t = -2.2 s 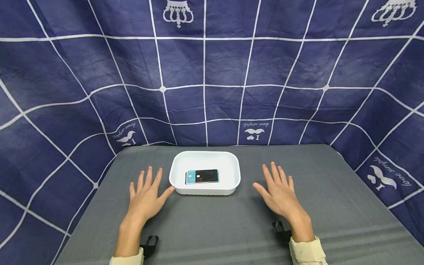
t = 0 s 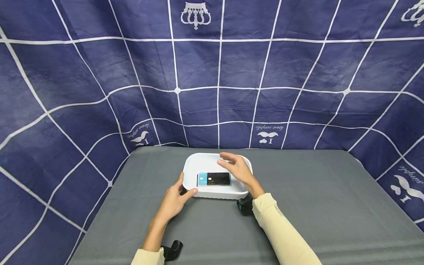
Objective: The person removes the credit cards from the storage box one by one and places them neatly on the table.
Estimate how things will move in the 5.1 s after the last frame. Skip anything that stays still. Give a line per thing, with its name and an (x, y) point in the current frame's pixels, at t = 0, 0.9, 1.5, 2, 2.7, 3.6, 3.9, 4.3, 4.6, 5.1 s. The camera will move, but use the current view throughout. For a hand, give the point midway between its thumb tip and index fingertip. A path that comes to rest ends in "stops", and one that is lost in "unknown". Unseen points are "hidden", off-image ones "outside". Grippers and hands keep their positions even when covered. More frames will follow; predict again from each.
black VIP credit card: (219, 179) (219, 179) (217, 177) (218, 178) (217, 177) (217, 173) (216, 174) (221, 169) (230, 170) (252, 172)
right hand: (216, 159) (210, 171) (211, 179) (213, 182) (213, 179) (212, 176) (211, 176) (217, 172) (226, 172) (248, 175)

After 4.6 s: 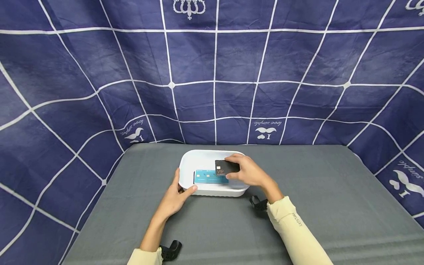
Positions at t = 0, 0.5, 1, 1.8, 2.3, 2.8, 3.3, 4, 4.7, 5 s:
black VIP credit card: (227, 168) (250, 169) (259, 171) (262, 175) (262, 177) stops
right hand: (223, 170) (246, 172) (255, 174) (259, 176) (259, 179) (261, 180) (261, 179) (260, 179) (247, 166) (222, 172)

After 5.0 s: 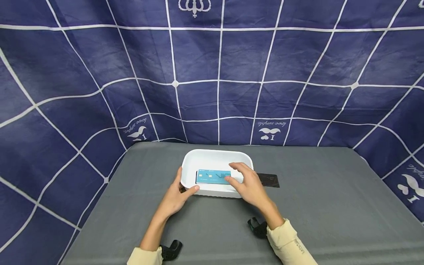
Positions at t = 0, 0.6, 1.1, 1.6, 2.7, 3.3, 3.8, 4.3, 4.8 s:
light blue VIP credit card: (219, 177) (219, 177) (215, 175) (215, 175) (213, 171) (214, 171) (217, 172) (253, 176) (287, 177)
right hand: (225, 173) (206, 169) (209, 177) (211, 179) (208, 174) (208, 173) (212, 175) (248, 179) (282, 180)

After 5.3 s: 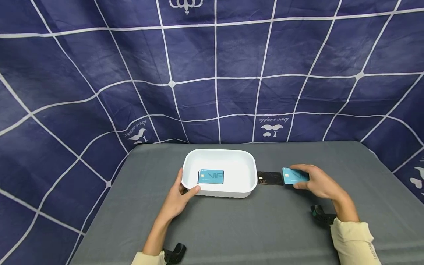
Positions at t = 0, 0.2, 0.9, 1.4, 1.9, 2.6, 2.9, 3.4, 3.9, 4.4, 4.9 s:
right hand: (293, 179) (292, 180) (291, 180) (291, 180) (291, 178) (294, 171) (282, 166) (234, 172) (204, 167) (202, 172) (201, 177)

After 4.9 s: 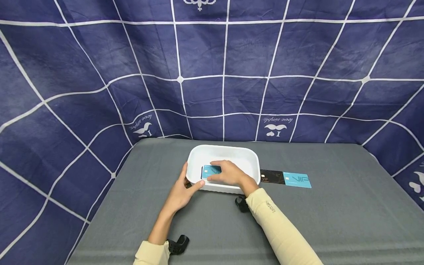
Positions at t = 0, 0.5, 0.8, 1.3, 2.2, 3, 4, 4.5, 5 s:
light blue VIP credit card: (213, 172) (213, 172) (213, 171) (213, 172) (213, 171) (214, 166) (212, 167) (216, 167) (231, 168)
right hand: (206, 172) (206, 174) (206, 174) (208, 173) (210, 173) (209, 167) (208, 168) (213, 167) (228, 168)

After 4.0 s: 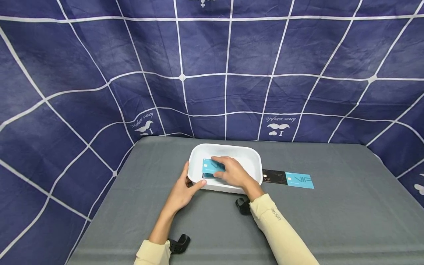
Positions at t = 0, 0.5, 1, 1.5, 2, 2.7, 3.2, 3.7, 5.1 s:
light blue VIP credit card: (214, 166) (218, 166) (233, 167) (246, 169) (264, 167) (280, 169) (289, 172) (304, 175) (328, 182)
right hand: (210, 167) (215, 167) (230, 168) (243, 170) (261, 168) (278, 170) (288, 174) (303, 176) (327, 184)

